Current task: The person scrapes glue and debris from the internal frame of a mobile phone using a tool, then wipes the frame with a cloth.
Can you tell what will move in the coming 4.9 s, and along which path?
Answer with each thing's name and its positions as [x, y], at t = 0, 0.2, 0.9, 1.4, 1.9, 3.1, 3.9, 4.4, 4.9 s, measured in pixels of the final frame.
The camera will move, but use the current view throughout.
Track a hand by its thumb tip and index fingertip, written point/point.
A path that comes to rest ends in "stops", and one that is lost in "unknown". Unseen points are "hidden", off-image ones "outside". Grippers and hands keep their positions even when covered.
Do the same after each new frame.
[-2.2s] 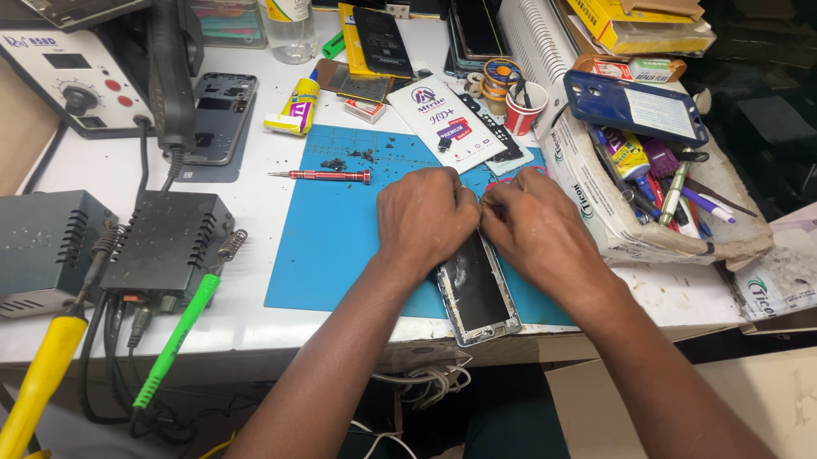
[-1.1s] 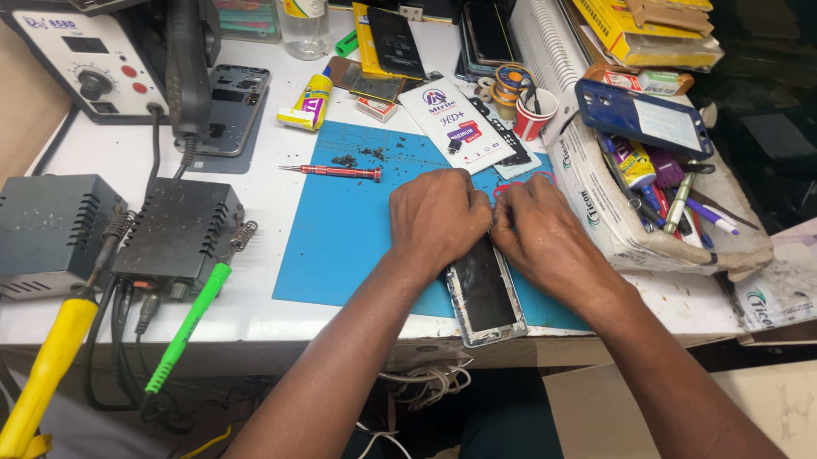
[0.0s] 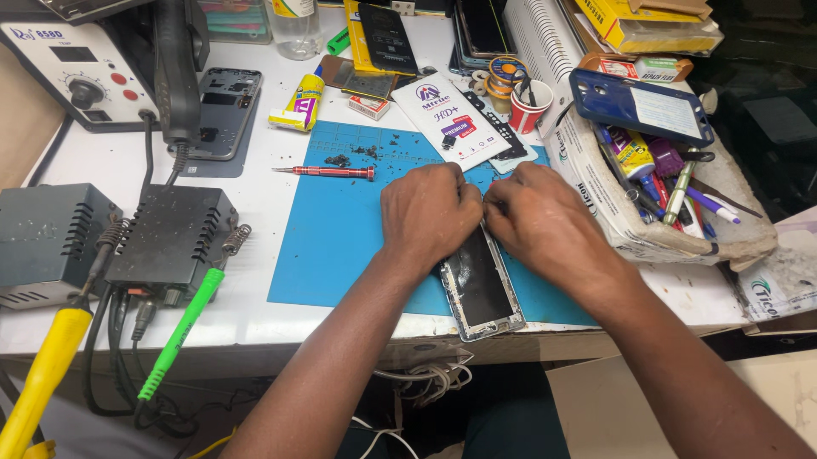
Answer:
orange-handled scraping tool: [571, 221] [572, 222] [576, 224] [554, 245] [535, 255] [525, 255] [535, 243] [538, 217] [548, 247]
left hand: [469, 190]/[457, 194] [467, 189]/[455, 196] [467, 187]/[454, 194] [470, 191]/[455, 198] [469, 189]/[455, 197] [467, 192]/[454, 197] [475, 181]/[464, 184] [474, 172]/[468, 174] [473, 174]/[464, 179]
right hand: [488, 212]/[495, 200] [485, 212]/[498, 203] [552, 195]/[549, 199] [533, 219]/[520, 193] [509, 237]/[507, 227] [505, 238]/[509, 232] [507, 219]/[504, 205] [500, 208]/[491, 211] [524, 221]/[527, 199]

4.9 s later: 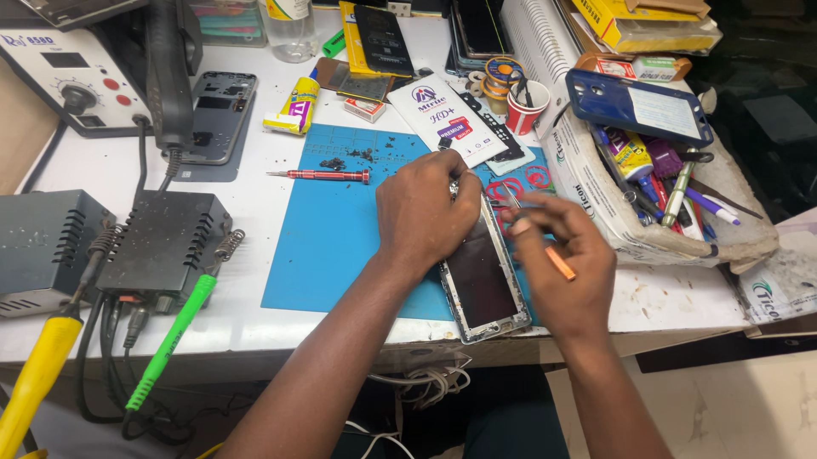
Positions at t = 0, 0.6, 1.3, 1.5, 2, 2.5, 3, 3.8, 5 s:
orange-handled scraping tool: [546, 249] [531, 262] [523, 264] [524, 266] [525, 264] [523, 257] [524, 257] [526, 258] [523, 233]
left hand: [469, 176]/[461, 180] [467, 193]/[455, 198] stops
right hand: [521, 223]/[525, 200] [505, 242]/[507, 234] [498, 252]/[502, 233] [500, 255]/[501, 235] [502, 252]/[502, 233] [498, 246]/[501, 227] [499, 245]/[500, 230] [499, 244]/[502, 231] [494, 228]/[496, 213]

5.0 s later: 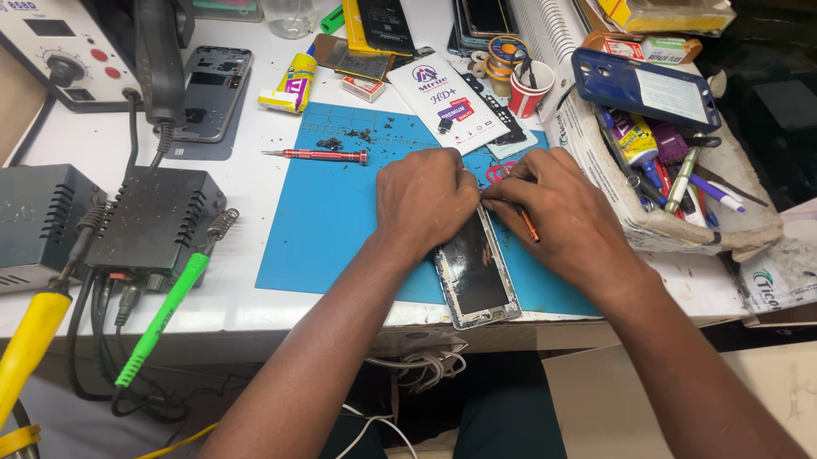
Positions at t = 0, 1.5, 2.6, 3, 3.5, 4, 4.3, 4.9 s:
opened phone frame with black centre panel: [468, 258] [459, 277] [481, 262] stops
orange-handled scraping tool: [522, 217] [533, 268] [539, 242] [530, 240] [523, 242] [534, 244] stops
left hand: [466, 176]/[454, 179] [436, 201]/[439, 187] [496, 254]/[466, 180] [488, 250]/[459, 184] [484, 241]/[453, 188] stops
right hand: [493, 212]/[496, 196] [509, 250]/[514, 222] [517, 227]/[516, 220] [506, 226]/[506, 220] [499, 223]/[499, 222] [507, 223]/[510, 221] stops

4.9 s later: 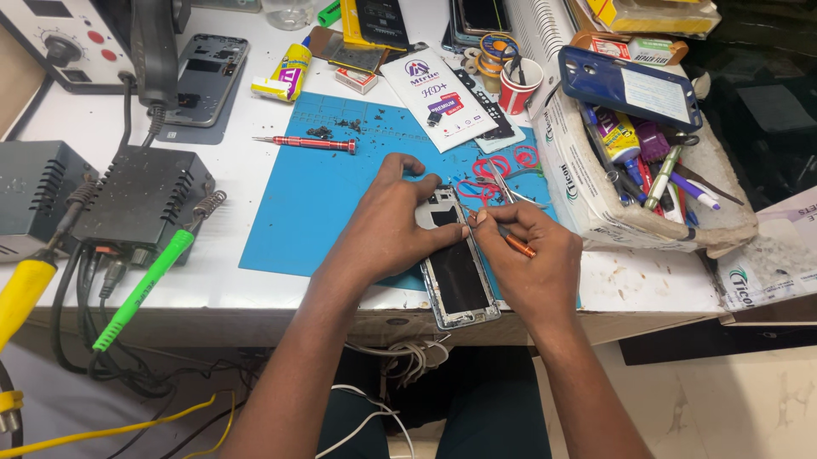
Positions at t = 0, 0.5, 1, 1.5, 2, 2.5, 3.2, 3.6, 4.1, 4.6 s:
orange-handled scraping tool: [507, 236] [505, 233] [503, 231] [497, 225] [505, 219] [503, 201] [449, 172] [448, 166] [499, 192] [490, 187]
left hand: [459, 238]/[429, 183] [458, 237]/[430, 181] [461, 236]/[430, 183] [458, 236]/[433, 187] [458, 234]/[433, 183] [459, 234]/[429, 182] [455, 236]/[429, 203] [455, 237]/[428, 196] [456, 234]/[427, 183] [454, 234]/[427, 185]
right hand: [480, 215]/[483, 215] [479, 214]/[479, 216] [476, 212]/[477, 212] [470, 209]/[472, 207] [482, 201]/[476, 184] [472, 195]/[468, 175] [478, 198]/[451, 183] [470, 205]/[453, 180] [472, 206]/[472, 187] [466, 204]/[454, 190]

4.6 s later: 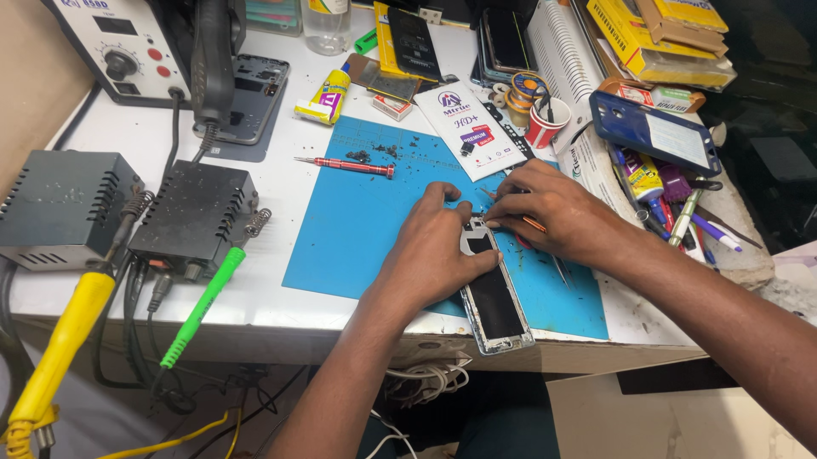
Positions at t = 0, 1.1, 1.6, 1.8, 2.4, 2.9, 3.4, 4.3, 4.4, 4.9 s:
orange-handled scraping tool: [525, 219] [494, 186] [535, 178] [523, 179] [491, 182] [593, 213] [578, 243] [561, 232] [560, 232] [535, 231]
left hand: [491, 262]/[463, 213] [491, 263]/[466, 217] [494, 262]/[464, 214] [494, 262]/[464, 214] [494, 262]/[469, 218] [499, 259]/[467, 212] [502, 255]/[476, 205] stops
right hand: [500, 233]/[490, 220] [495, 228]/[495, 206] [534, 214]/[538, 193] [510, 232]/[515, 210] [496, 228]/[497, 207] [566, 198]/[565, 191] [548, 230]/[544, 210] [527, 224]/[535, 216] [528, 216]/[532, 204] [506, 224]/[515, 213]

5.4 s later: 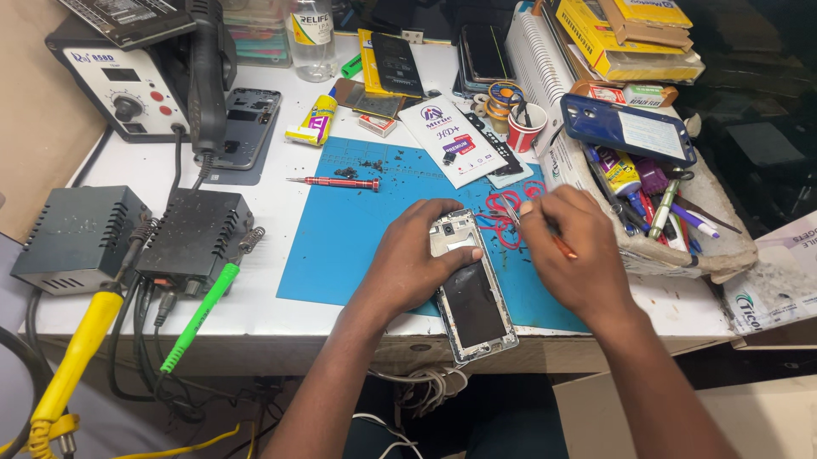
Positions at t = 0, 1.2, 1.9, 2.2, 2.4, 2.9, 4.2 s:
orange-handled scraping tool: [557, 237] [520, 274] [513, 271] [511, 269] [506, 255] [516, 242] [515, 220]
right hand: [524, 209]/[530, 222] [495, 255]/[496, 249] [489, 254]/[492, 246] [486, 251]/[491, 244] [485, 242]/[491, 233] [481, 233]/[490, 221] [486, 222]/[492, 213]

